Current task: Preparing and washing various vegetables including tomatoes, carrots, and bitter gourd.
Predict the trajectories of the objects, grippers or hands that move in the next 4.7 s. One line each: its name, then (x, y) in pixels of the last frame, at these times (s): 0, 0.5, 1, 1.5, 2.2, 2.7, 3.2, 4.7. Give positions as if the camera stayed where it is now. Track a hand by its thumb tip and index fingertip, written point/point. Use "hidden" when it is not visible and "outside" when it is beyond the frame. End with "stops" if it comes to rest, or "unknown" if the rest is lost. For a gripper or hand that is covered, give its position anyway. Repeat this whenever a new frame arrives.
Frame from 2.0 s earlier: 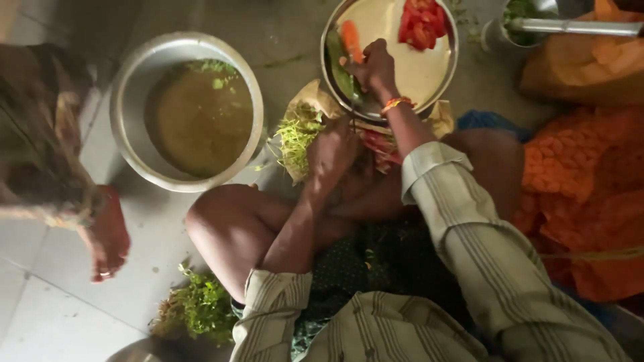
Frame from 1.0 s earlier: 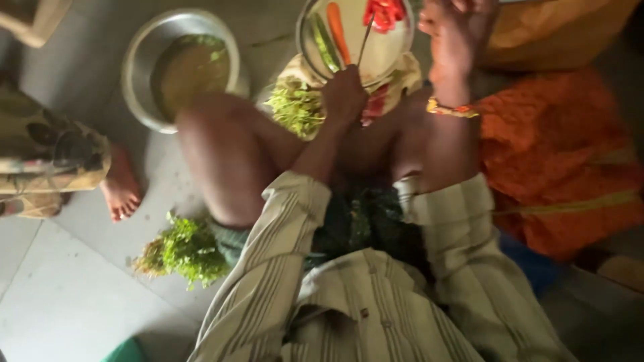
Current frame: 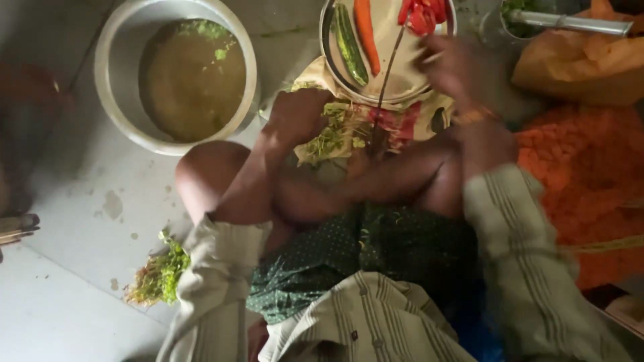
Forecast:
orange carrot: (366, 35) (366, 35) (427, 51) (388, 106) hidden hidden hidden (343, 102)
left hand: (321, 119)/(329, 101) (332, 110)/(333, 92) (342, 101)/(341, 83) (390, 125)/(387, 85) (365, 99)/(361, 100) (346, 92)/(344, 97) unknown
right hand: (417, 65)/(420, 53) (376, 73)/(381, 67) (465, 32)/(464, 40) (407, 99)/(419, 83) (405, 95)/(404, 96) (411, 92)/(411, 102) (393, 118)/(387, 113) (393, 89)/(390, 87)

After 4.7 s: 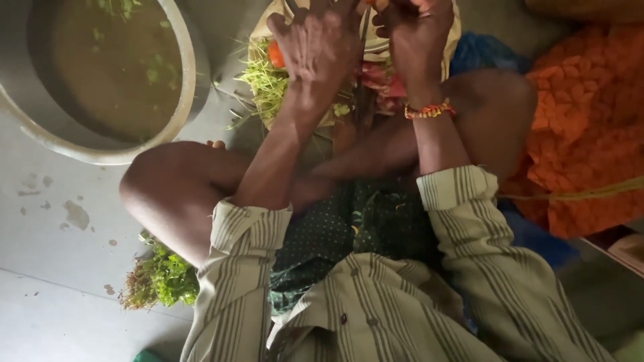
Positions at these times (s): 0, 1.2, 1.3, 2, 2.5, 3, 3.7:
orange carrot: (322, 27) (335, 33) (336, 35) (332, 36) (316, 31) (333, 27) (290, 52)
left hand: (350, 10)/outside (369, 15)/outside (373, 15)/(367, 0) (366, 18)/(359, 14) (352, 6)/outside (372, 7)/outside (366, 9)/(355, 0)
right hand: outside (394, 14)/outside (392, 13)/outside (381, 11)/(381, 7) (392, 16)/outside (387, 9)/outside (395, 0)/(397, 6)

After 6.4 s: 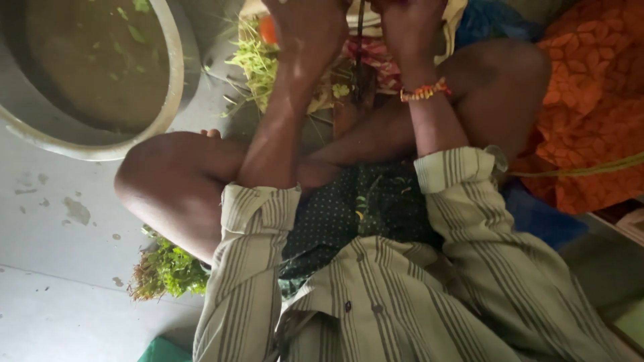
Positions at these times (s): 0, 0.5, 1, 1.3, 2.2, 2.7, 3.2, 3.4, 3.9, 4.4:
orange carrot: (272, 28) (312, 13) (309, 19) (312, 32) (303, 21) (306, 16) (311, 23) (311, 26) (310, 27) (310, 33)
left hand: (334, 2)/(335, 3) outside (345, 11)/outside (344, 21)/outside (334, 5)/(336, 2) (328, 15)/(323, 6) (342, 11)/outside (335, 16)/outside (339, 13)/outside (335, 12)/(330, 10)

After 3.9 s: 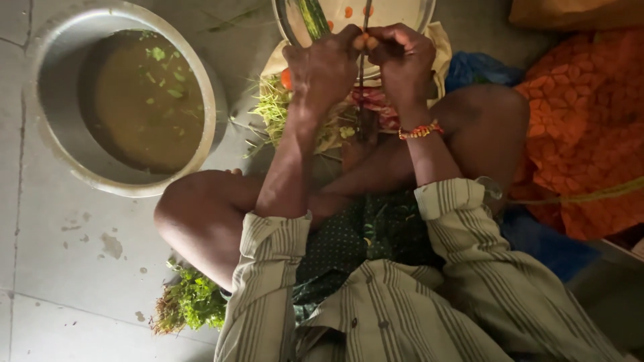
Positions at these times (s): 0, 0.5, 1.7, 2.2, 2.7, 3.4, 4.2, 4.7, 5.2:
left hand: (350, 46)/(356, 35) (346, 46)/(342, 45) (357, 39)/(362, 38) (351, 43)/(353, 39) (367, 55)/(359, 38) (355, 50)/(362, 49) (353, 61)/(353, 42) (360, 49)/(367, 38) (345, 48)/(353, 47)
right hand: (372, 41)/(369, 34) (378, 38)/(377, 28) (373, 38)/(374, 30) (390, 37)/(387, 19) (376, 46)/(376, 34) (372, 50)/(371, 43) (386, 40)/(383, 27) (376, 50)/(373, 40) (378, 43)/(373, 34)

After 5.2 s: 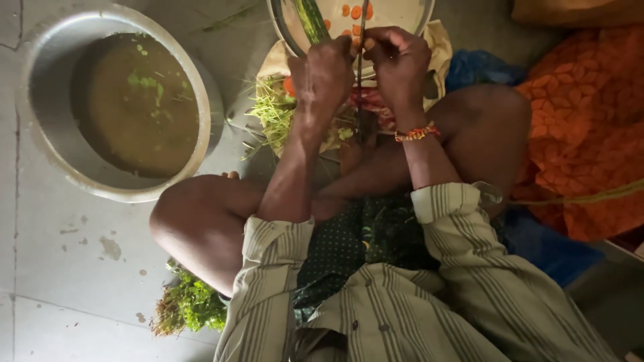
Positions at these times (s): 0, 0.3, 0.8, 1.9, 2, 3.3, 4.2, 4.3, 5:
orange carrot: (323, 66) (310, 63) (324, 61) (328, 70) (327, 63) (347, 51) (345, 54) (346, 55) (339, 31)
left hand: (341, 44)/(350, 43) (336, 46)/(337, 35) (344, 54)/(358, 43) (350, 43)/(354, 49) (351, 44)/(357, 43) (352, 56)/(362, 34) (343, 56)/(353, 43) (342, 60)/(354, 49) (342, 37)/(342, 16)
right hand: (373, 38)/(368, 29) (379, 35)/(374, 24) (370, 50)/(367, 36) (369, 46)/(367, 38) (368, 45)/(368, 36) (372, 45)/(369, 29) (366, 44)/(365, 37) (364, 46)/(364, 41) (384, 31)/(386, 13)

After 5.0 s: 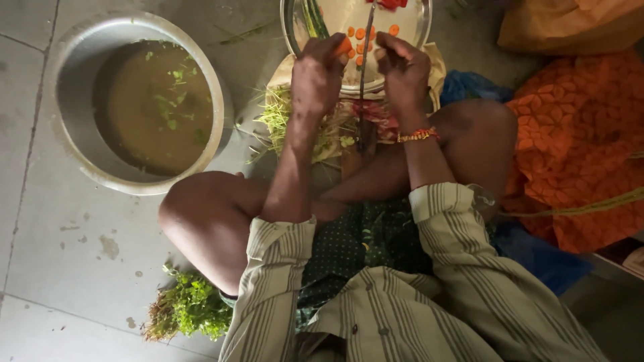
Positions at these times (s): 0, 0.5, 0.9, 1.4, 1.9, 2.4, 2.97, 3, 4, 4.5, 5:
orange carrot: (339, 49) (355, 63) (358, 57) (349, 72) (353, 63) (361, 60) (355, 65) (355, 64) (338, 57) (357, 69) (361, 61)
left hand: (343, 54)/(342, 36) (357, 68)/(363, 51) (356, 56)/(366, 44) (347, 68)/(349, 72) (351, 62)/(356, 53) (355, 60)/(360, 58) (352, 69)/(353, 72) (351, 70)/(352, 72) (336, 51)/(341, 48) (371, 72)/(360, 59) (357, 70)/(364, 49)
right hand: (381, 50)/(383, 34) (373, 64)/(372, 47) (371, 57)/(371, 45) (364, 65)/(365, 56) (386, 56)/(384, 42) (369, 61)/(368, 51) (371, 65)/(367, 53) (372, 65)/(367, 53) (377, 55)/(376, 41) (369, 72)/(367, 51) (372, 63)/(372, 46)

